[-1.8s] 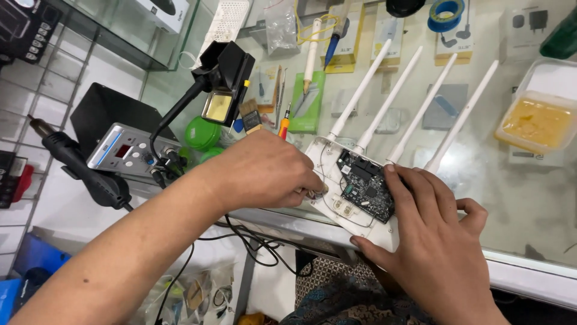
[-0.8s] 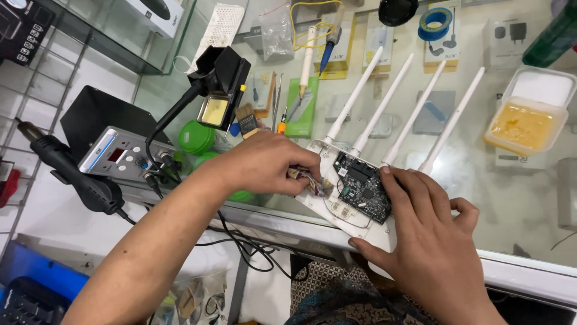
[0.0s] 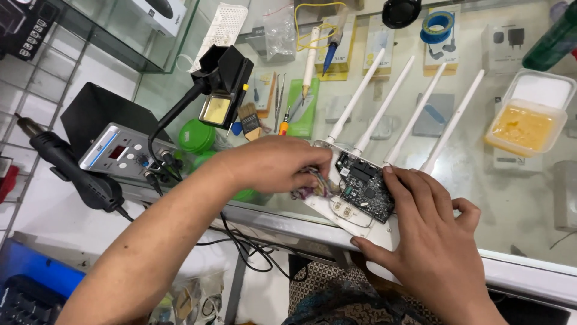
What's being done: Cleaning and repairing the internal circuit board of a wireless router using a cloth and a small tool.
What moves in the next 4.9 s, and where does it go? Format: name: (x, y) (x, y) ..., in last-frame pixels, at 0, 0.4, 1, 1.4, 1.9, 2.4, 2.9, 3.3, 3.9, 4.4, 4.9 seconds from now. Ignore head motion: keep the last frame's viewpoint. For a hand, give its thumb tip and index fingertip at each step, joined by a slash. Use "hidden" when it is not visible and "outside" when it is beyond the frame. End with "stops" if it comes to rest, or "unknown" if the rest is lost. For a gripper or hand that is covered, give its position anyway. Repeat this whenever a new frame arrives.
purple patterned cloth: (314, 185) (309, 183) (316, 197) (309, 203) (301, 197) (263, 200) (257, 194) (257, 192) (282, 191) (297, 188) (303, 190)
opened white four-antenna router: (359, 192) (359, 192) (361, 192) (360, 191) (362, 191) (345, 185) (337, 182) (344, 180) (348, 186) (358, 186) (361, 185)
left hand: (315, 184)/(317, 182) (312, 179)/(314, 179) (314, 193)/(316, 193) (312, 201)/(315, 201) (300, 199)/(302, 197) (256, 186)/(255, 172) (253, 191)/(258, 177) (250, 192)/(257, 177) (274, 206)/(281, 185) (287, 194)/(298, 179) (294, 195)/(303, 177)
right hand: (359, 245)/(390, 173) (360, 245)/(392, 174) (361, 243)/(392, 174) (362, 244)/(392, 173) (362, 246)/(393, 174) (346, 225)/(342, 204) (309, 199)/(312, 195) (313, 197)/(321, 197) (334, 240)/(365, 158) (337, 223)/(371, 160) (338, 224)/(372, 159)

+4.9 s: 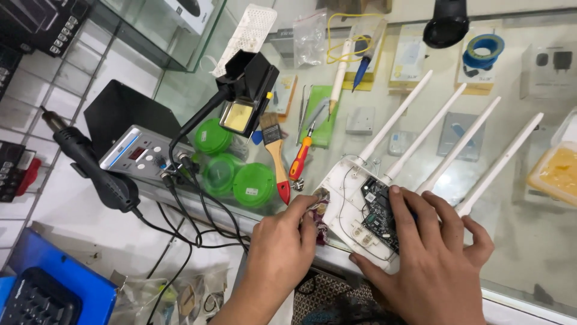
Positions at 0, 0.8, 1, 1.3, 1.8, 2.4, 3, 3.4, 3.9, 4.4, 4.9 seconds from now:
purple patterned cloth: (319, 212) (319, 206) (329, 218) (317, 231) (331, 215) (319, 199) (323, 196) (327, 186) (324, 200) (319, 195) (326, 210)
left hand: (309, 217)/(320, 199) (308, 216)/(319, 198) (319, 222)/(332, 209) (312, 231)/(325, 215) (321, 220)/(336, 206) (306, 202)/(319, 186) (318, 192)/(328, 181) (319, 185)/(327, 173) (316, 203)/(325, 187) (315, 191)/(326, 191) (322, 208)/(331, 199)

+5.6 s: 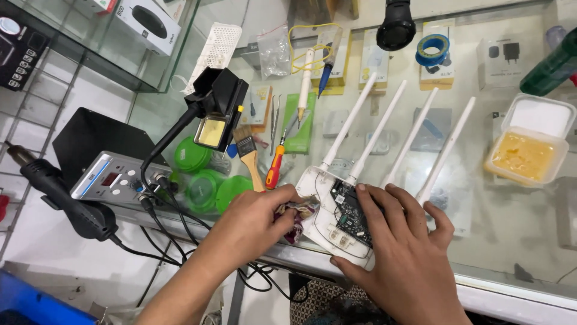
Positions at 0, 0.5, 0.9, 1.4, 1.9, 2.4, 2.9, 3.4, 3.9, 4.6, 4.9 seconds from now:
purple patterned cloth: (298, 217) (312, 211) (309, 214) (292, 197) (276, 193) (289, 200) (306, 209) (317, 212) (323, 220) (242, 226) (252, 213)
opened white four-antenna router: (349, 213) (348, 216) (349, 215) (348, 216) (349, 215) (350, 216) (352, 218) (359, 222) (360, 222) (366, 229) (353, 228)
left hand: (294, 216)/(299, 208) (306, 208)/(311, 201) (300, 209)/(307, 203) (289, 186)/(298, 179) (267, 187)/(280, 176) (283, 188)/(295, 184) (289, 202)/(297, 198) (310, 200)/(298, 194) (314, 206)/(301, 208) (233, 211)/(245, 203) (239, 203)/(250, 198)
right hand: (337, 261)/(361, 190) (338, 262)/(362, 191) (339, 263)/(361, 191) (338, 262)/(362, 192) (338, 261)/(363, 193) (338, 263)/(363, 192) (337, 263)/(364, 193) (340, 267)/(368, 196) (340, 268)/(368, 198) (366, 288)/(371, 202) (336, 223)/(343, 218)

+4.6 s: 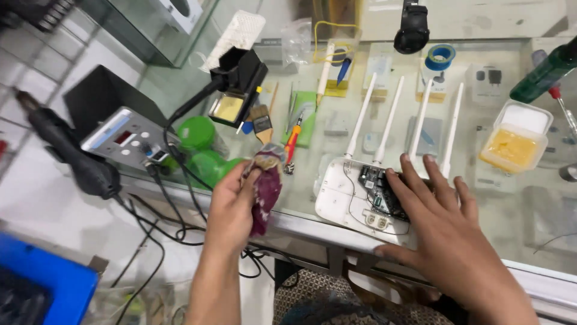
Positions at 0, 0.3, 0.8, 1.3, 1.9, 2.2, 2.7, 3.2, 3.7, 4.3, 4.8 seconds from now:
purple patterned cloth: (266, 185) (272, 179) (262, 177) (264, 179) (267, 179) (268, 177) (270, 179) (272, 175) (334, 192) (356, 181) (361, 198)
opened white four-antenna router: (380, 198) (369, 195) (360, 190) (356, 190) (351, 188) (352, 188) (357, 189) (362, 190) (377, 195) (389, 195) (392, 195)
left hand: (261, 169)/(271, 164) (261, 168)/(270, 165) (253, 174)/(264, 170) (254, 175)/(265, 172) (255, 175)/(268, 171) (254, 175)/(269, 171) (259, 175)/(271, 171) (262, 173)/(266, 163) (322, 213)/(329, 186) (352, 208)/(349, 180) (346, 192)/(347, 186)
right hand: (374, 254)/(388, 172) (354, 191)/(359, 187) (339, 176)/(348, 181) (337, 183)/(337, 183) (326, 190)/(320, 179) (331, 187)/(324, 180) (334, 183)/(333, 180) (334, 185)/(335, 182) (373, 246)/(395, 165) (377, 243)/(401, 167) (377, 240)/(403, 168)

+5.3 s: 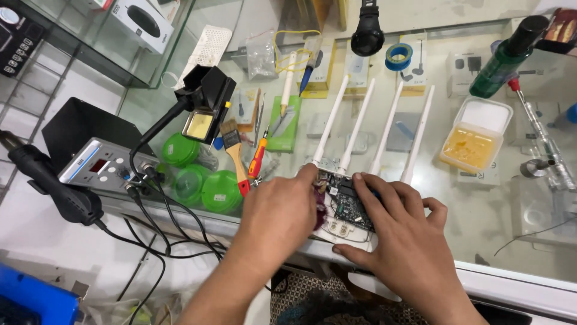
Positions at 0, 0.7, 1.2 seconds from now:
purple patterned cloth: (320, 199) (306, 197) (301, 191)
left hand: (307, 190)/(311, 178) (298, 186)/(308, 184) (300, 176)/(306, 176)

